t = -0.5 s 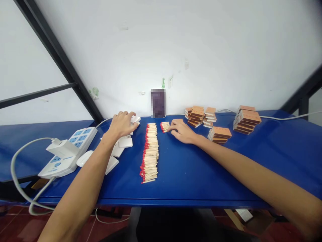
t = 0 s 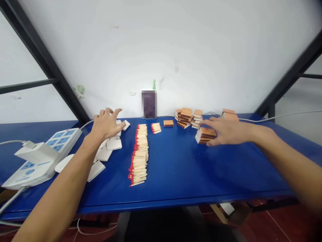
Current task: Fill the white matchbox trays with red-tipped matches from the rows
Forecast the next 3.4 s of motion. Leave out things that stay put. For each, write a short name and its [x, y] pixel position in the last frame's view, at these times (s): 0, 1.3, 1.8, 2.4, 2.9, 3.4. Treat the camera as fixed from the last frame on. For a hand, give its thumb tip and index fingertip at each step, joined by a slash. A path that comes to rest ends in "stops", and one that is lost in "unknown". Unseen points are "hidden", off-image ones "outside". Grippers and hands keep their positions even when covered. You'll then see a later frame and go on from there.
orange matchbox sleeve: [208, 132] [159, 123] [160, 127] [166, 129] [169, 121] [169, 120]
left hand: [125, 122]/[122, 111] [154, 122]/[157, 123] [155, 132]/[160, 124] [155, 136]/[159, 124] [152, 135]/[156, 128] [150, 131]/[155, 123]
right hand: [204, 142]/[197, 126] [158, 128]/[153, 119] [161, 133]/[156, 128] [169, 132]/[166, 129] [172, 122]/[169, 119] [168, 127]/[165, 126]

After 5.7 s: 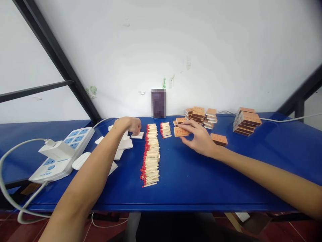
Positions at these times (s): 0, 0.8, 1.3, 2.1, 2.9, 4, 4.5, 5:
orange matchbox sleeve: [181, 132] [173, 128] [173, 129] [181, 131] [182, 118] stops
white matchbox tray: hidden [167, 129] [168, 129] [168, 134] [115, 147] hidden hidden hidden
orange matchbox sleeve: [219, 138] [219, 138] [219, 138] hidden [218, 138] [174, 127] [174, 130] [176, 136]
white matchbox tray: hidden hidden hidden hidden [211, 137] [167, 125] [168, 129] [167, 136]
left hand: [142, 132]/[139, 130] [162, 128]/[163, 126] [170, 131]/[171, 127] [164, 138]/[167, 130] [125, 146]/[118, 143] [160, 120]/[165, 120] [170, 132]/[171, 130] [165, 139]/[167, 133]
right hand: [182, 135]/[176, 126] [174, 131]/[170, 125] [171, 133]/[172, 129] [183, 134]/[178, 127] [217, 142]/[214, 132] [175, 131]/[171, 124] [177, 135]/[170, 130] [178, 140]/[172, 134]

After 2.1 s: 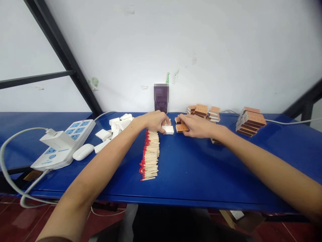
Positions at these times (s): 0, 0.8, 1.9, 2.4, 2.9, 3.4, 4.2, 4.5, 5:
orange matchbox sleeve: [182, 128] [183, 115] stops
white matchbox tray: [169, 130] [114, 140] hidden hidden hidden hidden hidden hidden hidden
orange matchbox sleeve: hidden [219, 136] [176, 124] [175, 127] [176, 133] [191, 126] stops
white matchbox tray: hidden [212, 136] [168, 121] [168, 125] [167, 132] [170, 131] [124, 164] [124, 164] [131, 145]
few loose red-tipped matches: hidden hidden hidden hidden hidden hidden [175, 145] [174, 144] [168, 138]
left hand: [165, 134]/[168, 126] [124, 140]/[118, 136] [161, 115]/[167, 116] [171, 128]/[171, 126] [165, 135]/[167, 129] [166, 134]/[166, 129] [122, 169]/[126, 158] [125, 167]/[132, 155] [132, 154]/[142, 146]
right hand: [184, 131]/[179, 123] [217, 140]/[215, 130] [176, 128]/[172, 120] [178, 131]/[171, 126] [178, 137]/[172, 130] [194, 124]/[192, 125] [177, 148]/[170, 145] [179, 149]/[173, 145] [171, 140]/[176, 142]

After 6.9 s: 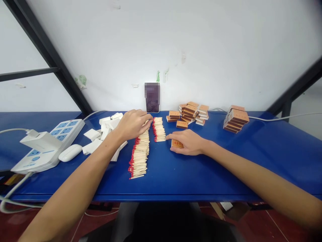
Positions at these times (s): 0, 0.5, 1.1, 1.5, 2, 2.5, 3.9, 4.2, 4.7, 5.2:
orange matchbox sleeve: [178, 144] [168, 131] [167, 131] [168, 133] [167, 137] [185, 121] stops
white matchbox tray: [167, 137] [161, 132] [160, 131] [159, 134] [159, 137] [162, 137] [118, 118] hidden hidden hidden
stack of orange matchboxes: [236, 120] [236, 120] [236, 120] [236, 120] [236, 120] [236, 120] [236, 120] [237, 121] [220, 130] [211, 133]
orange matchbox sleeve: hidden hidden hidden hidden hidden hidden [240, 113] [240, 114] [222, 125] [213, 126]
left hand: [151, 121]/[150, 123] [154, 123]/[154, 124] [162, 127]/[165, 129] [161, 138]/[162, 133] [159, 140]/[162, 135] [158, 141]/[158, 137] [120, 117]/[121, 118] [122, 114]/[122, 113] [124, 109]/[123, 113] unknown
right hand: [172, 150]/[168, 142] [163, 137]/[161, 128] [165, 133]/[162, 122] [168, 137]/[164, 129] [167, 143]/[164, 134] [183, 125]/[183, 120] [238, 106]/[241, 100] [231, 125]/[240, 114] [221, 137]/[220, 122] [215, 133]/[210, 126]

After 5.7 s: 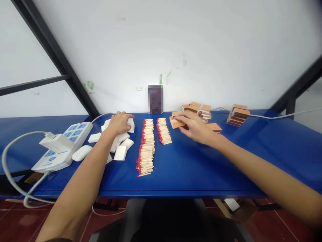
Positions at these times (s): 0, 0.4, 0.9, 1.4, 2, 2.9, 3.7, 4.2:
orange matchbox sleeve: [177, 122] [173, 130] [174, 131] [173, 135] [173, 139] [181, 139] [188, 121] [189, 121]
white matchbox tray: hidden [165, 130] [167, 131] [165, 135] [164, 139] [167, 141] [166, 139] [165, 127]
left hand: [129, 126]/[134, 119] [144, 115]/[142, 122] [160, 126]/[165, 127] [166, 130]/[169, 133] [164, 143]/[169, 137] [162, 146]/[166, 141] [163, 144]/[164, 140] [162, 133]/[162, 128]
right hand: [181, 126]/[173, 119] [176, 133]/[169, 126] [175, 134]/[170, 127] [175, 138]/[168, 130] [173, 143]/[168, 135] [183, 142]/[177, 135] [192, 119]/[196, 114] [199, 123]/[207, 113]

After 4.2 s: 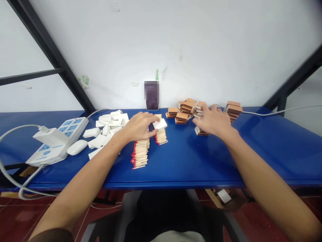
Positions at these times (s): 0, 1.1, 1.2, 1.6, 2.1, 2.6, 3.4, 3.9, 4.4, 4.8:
white matchbox tray: [159, 122] [122, 120] [124, 121] hidden hidden hidden hidden hidden hidden hidden
orange matchbox sleeve: hidden [169, 147] [167, 140] [171, 136] [163, 128] [164, 127] [169, 125] [168, 133] [169, 139] [176, 131]
white matchbox tray: hidden [164, 147] [161, 141] [166, 130] [158, 125] [156, 126] [159, 125] [159, 133] [160, 139] [162, 140]
left hand: [157, 128]/[157, 123] [123, 117]/[119, 116] [124, 113]/[119, 114] [161, 134]/[165, 124] [160, 130]/[161, 126] [159, 131]/[159, 126] [160, 130]/[162, 125] [161, 139]/[161, 133] [158, 144]/[158, 139] [156, 144]/[158, 140]
right hand: [194, 118]/[201, 109] [165, 150]/[160, 144] [163, 146]/[159, 139] [165, 128]/[169, 127] [165, 131]/[164, 128] [165, 131]/[163, 122] [171, 129]/[166, 120] [168, 137]/[166, 131] [172, 143]/[166, 137] [180, 134]/[174, 127]

